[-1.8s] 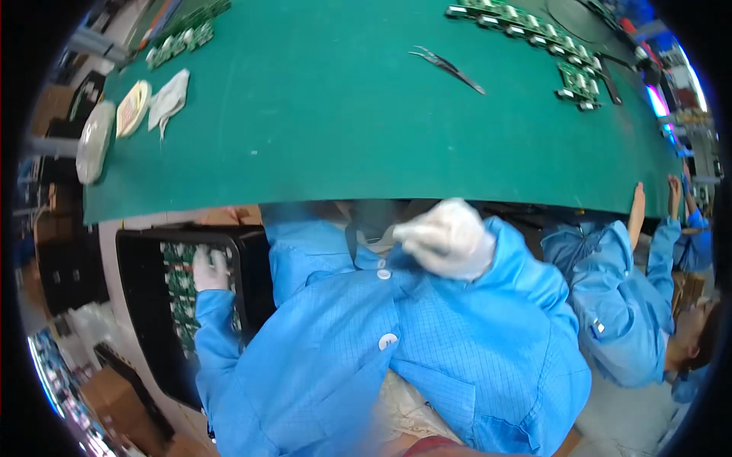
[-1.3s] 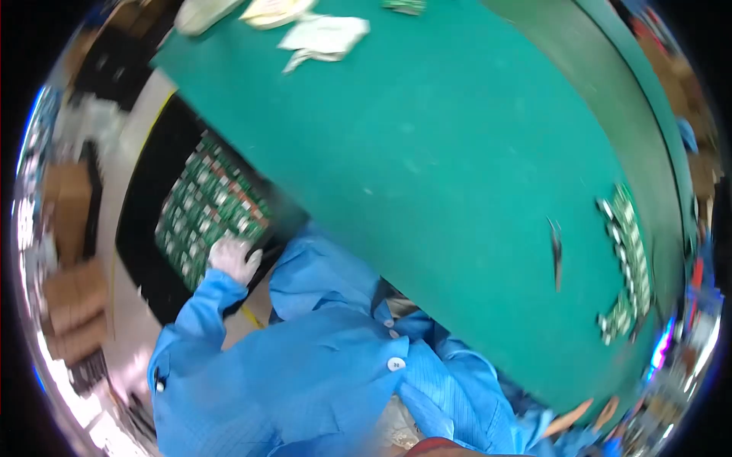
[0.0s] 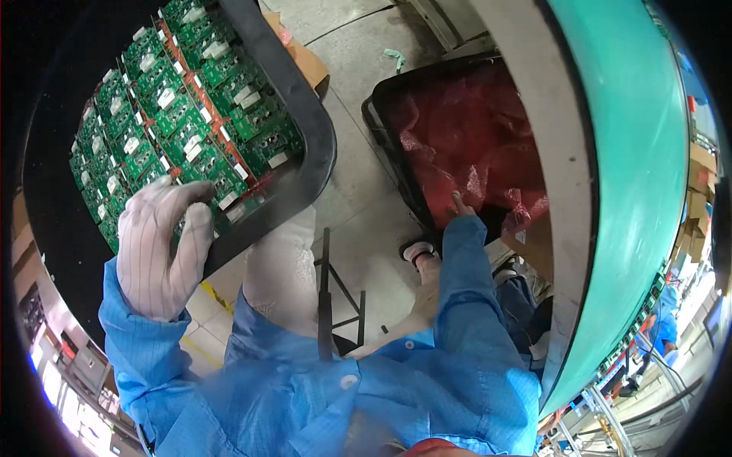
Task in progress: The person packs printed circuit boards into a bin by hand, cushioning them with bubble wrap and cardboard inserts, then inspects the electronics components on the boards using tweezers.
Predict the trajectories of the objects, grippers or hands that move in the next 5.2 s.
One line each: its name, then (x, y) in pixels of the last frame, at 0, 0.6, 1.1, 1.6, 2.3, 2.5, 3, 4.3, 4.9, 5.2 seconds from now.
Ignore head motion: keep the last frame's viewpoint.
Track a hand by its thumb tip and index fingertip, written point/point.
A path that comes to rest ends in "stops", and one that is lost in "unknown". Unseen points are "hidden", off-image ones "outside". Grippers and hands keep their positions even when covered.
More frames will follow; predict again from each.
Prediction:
pink bubble wrap sheet: hidden hidden hidden (502, 174) (431, 178) (408, 198) (365, 252) (117, 209) (170, 90) (180, 87)
small pink bubble wrap strip: hidden (460, 211) (414, 194) (390, 160) (357, 202) (325, 225) (280, 284) (91, 263) (107, 187) (108, 161)
left hand: (197, 212)/(193, 194) (450, 267)/(453, 216) (406, 186)/(396, 180) (418, 199)/(412, 185) (376, 153)/(377, 144) (352, 163)/(356, 143) (283, 244)/(282, 208) unknown
right hand: (459, 194)/(469, 199) (459, 245)/(457, 231) (437, 198)/(447, 195) (506, 207)/(513, 206) (511, 211)/(524, 198) (530, 213)/(542, 199) (495, 224)/(492, 208) (112, 140)/(133, 123) (243, 43)/(241, 39) (241, 52)/(222, 40)

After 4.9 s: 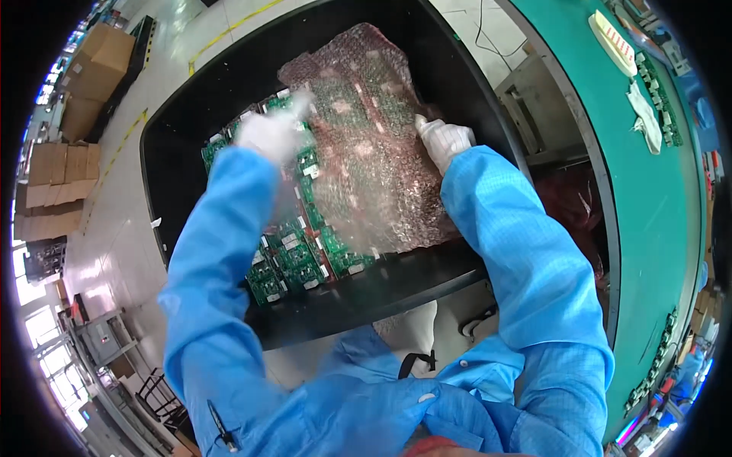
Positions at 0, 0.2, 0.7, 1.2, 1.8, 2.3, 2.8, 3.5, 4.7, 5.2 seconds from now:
pink bubble wrap sheet: (366, 143) (376, 145) (411, 173) stops
small pink bubble wrap strip: (280, 194) (285, 172) (322, 195) (335, 207) (331, 223) (351, 233) (399, 317) (376, 313) (390, 294) (420, 352)
pink bubble wrap sheet: hidden hidden hidden hidden (538, 223) (568, 263) (514, 357) (512, 276) hidden hidden
large pink bubble wrap sheet: hidden hidden hidden hidden hidden hidden hidden hidden (547, 278) (549, 454)
black bin of bubble wrap: (566, 211) (566, 211) (566, 211) (555, 230) (488, 327) stops
left hand: (309, 143)/(301, 102) (344, 250)/(353, 218) (332, 237)/(328, 216) (325, 248)/(327, 236) (327, 232)/(326, 228) (334, 223)/(327, 194) (436, 374)/(475, 358) (464, 334)/(453, 327) (495, 304)/(487, 285) (474, 340)/(478, 272)
right hand: (431, 133)/(427, 128) (428, 139)/(412, 122) (545, 263)/(551, 255) (502, 234)/(507, 235) (513, 238)/(517, 237) (597, 268)/(601, 254) (549, 388)/(553, 367) (532, 281)/(546, 263) (580, 291)/(586, 285) unknown

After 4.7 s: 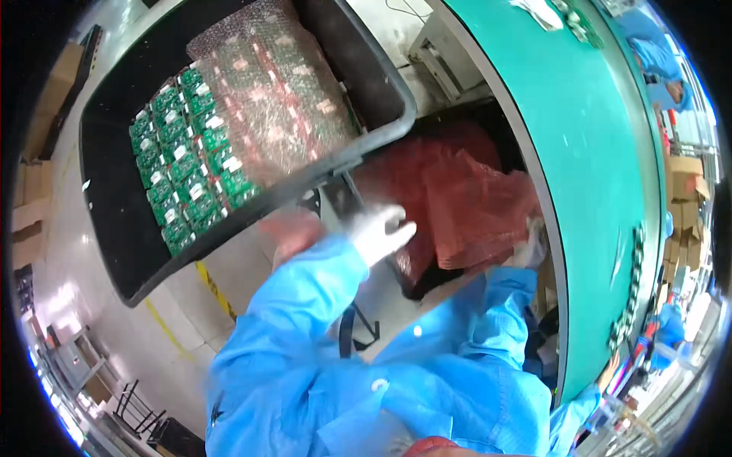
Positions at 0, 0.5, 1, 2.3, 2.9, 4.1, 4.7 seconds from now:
small pink bubble wrap strip: (292, 232) (324, 286) (233, 336) (161, 337) (163, 320) (260, 241) (212, 369)
large pink bubble wrap sheet: (480, 211) (510, 392) (385, 207) (207, 139) (197, 142) (137, 247) (137, 247)
left hand: (410, 230)/(400, 213) (369, 253)/(363, 178) (201, 273)/(220, 255) (202, 252)/(188, 235) (169, 219)/(159, 209) (240, 427)/(248, 429) unknown
right hand: (520, 219)/(526, 213) (636, 427)/(669, 357) unknown

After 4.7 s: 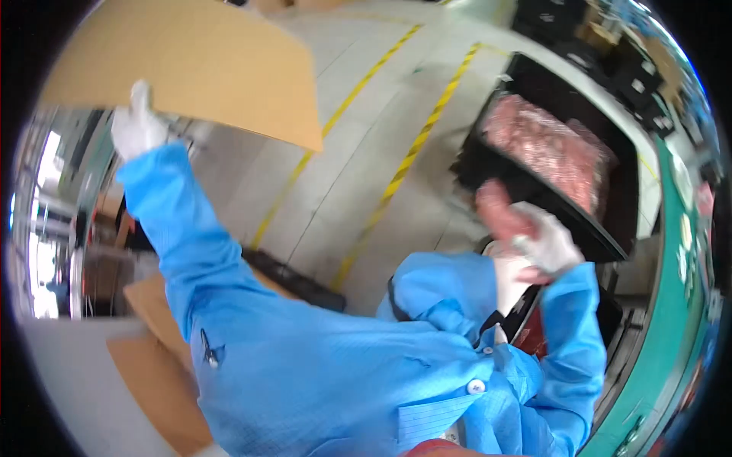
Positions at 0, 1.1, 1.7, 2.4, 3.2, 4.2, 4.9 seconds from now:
small pink bubble wrap strip: (503, 223) (549, 226) (552, 218) (641, 239) (315, 280) (300, 316) (314, 308)
brown cardboard sheet: (189, 63) (547, 167) (558, 149) (582, 138) (238, 222) (236, 274) (241, 280)
creased brown cardboard sheet: hidden hidden hidden hidden hidden (222, 288) (137, 293)
left hand: (148, 87)/(143, 94) (482, 119)/(479, 119) (501, 147)/(493, 145) (506, 182)/(507, 185) (255, 322)/(255, 332) (262, 299)/(255, 304) (123, 370)/(109, 363)
right hand: (520, 242)/(521, 208) (589, 223)/(582, 228) (586, 210)/(573, 207) (566, 145)/(553, 155) (301, 234)/(301, 224) (282, 304)/(274, 286) (279, 249)/(277, 265)

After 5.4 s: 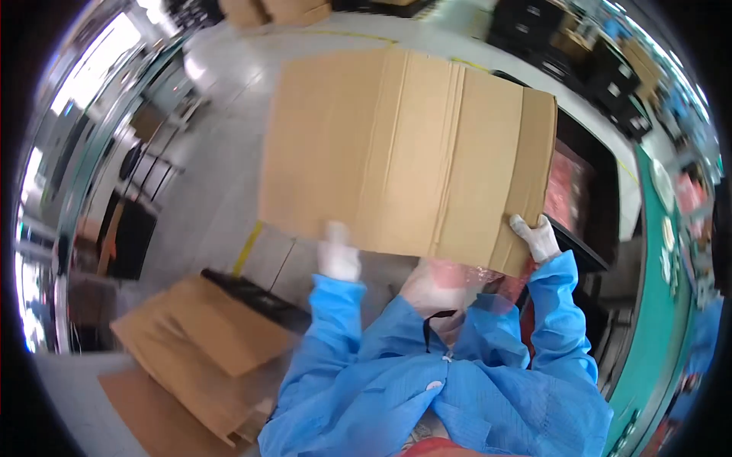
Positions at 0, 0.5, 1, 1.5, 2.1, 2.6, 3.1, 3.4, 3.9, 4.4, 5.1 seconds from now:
small pink bubble wrap strip: (486, 280) (562, 324) (589, 297) (603, 274) (595, 279) (608, 276) (603, 265) (601, 263) (549, 256) (589, 267) (452, 320)
brown cardboard sheet: (234, 326) (234, 326) (234, 326) (234, 326) (234, 326) (234, 326) (234, 326) (234, 326) (234, 326) (234, 326) (206, 326)
creased brown cardboard sheet: (406, 160) (504, 206) (552, 180) (519, 193) (511, 200) (518, 193) (517, 186) (525, 184) (514, 179) (518, 174) (518, 174)
left hand: (337, 220)/(338, 207) (364, 197)/(360, 200) (454, 142)/(441, 149) (441, 185)/(430, 192) (432, 206)/(418, 202) (429, 203)/(416, 199) (435, 186)/(424, 189) (489, 191)/(480, 169) (505, 179)/(502, 159) (284, 286)/(267, 284) (182, 335)/(173, 345)
right hand: (513, 219)/(512, 211) (572, 268)/(568, 266) (603, 245)/(618, 235) (572, 243)/(580, 223) (561, 250)/(570, 230) (575, 242)/(582, 223) (573, 227)/(576, 215) (563, 231)/(568, 217) (551, 226)/(546, 215) (588, 222)/(581, 205) (427, 287)/(419, 267)

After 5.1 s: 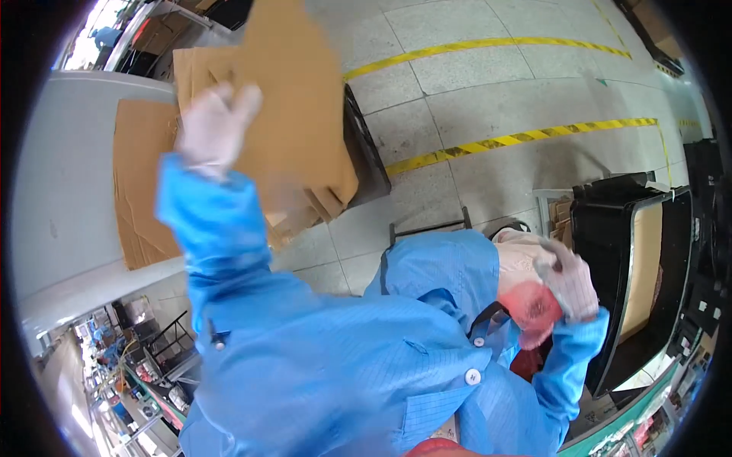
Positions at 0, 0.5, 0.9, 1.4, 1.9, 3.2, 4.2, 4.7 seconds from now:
small pink bubble wrap strip: (530, 311) (585, 258) (588, 394) (577, 364) (455, 250) (483, 258) (561, 378) (594, 375)
brown cardboard sheet: (292, 103) (605, 87) (654, 301) (621, 228) (440, 88) hidden hidden hidden
brown cardboard sheet: hidden hidden (286, 149) (271, 119) (256, 100) hidden (655, 305) (653, 291)
left hand: (263, 94)/(238, 99) outside (636, 248)/(633, 237) (312, 146)/(302, 149) (220, 105)/(214, 123) (590, 71)/(580, 45) (618, 202)/(617, 182) (601, 203)/(600, 189)
right hand: (543, 267)/(548, 242) (670, 275)/(661, 249) (641, 389)/(644, 376) (642, 342)/(642, 332) (503, 160)/(511, 143) (587, 201)/(543, 159) (600, 354)/(597, 361) (606, 314)/(623, 305)

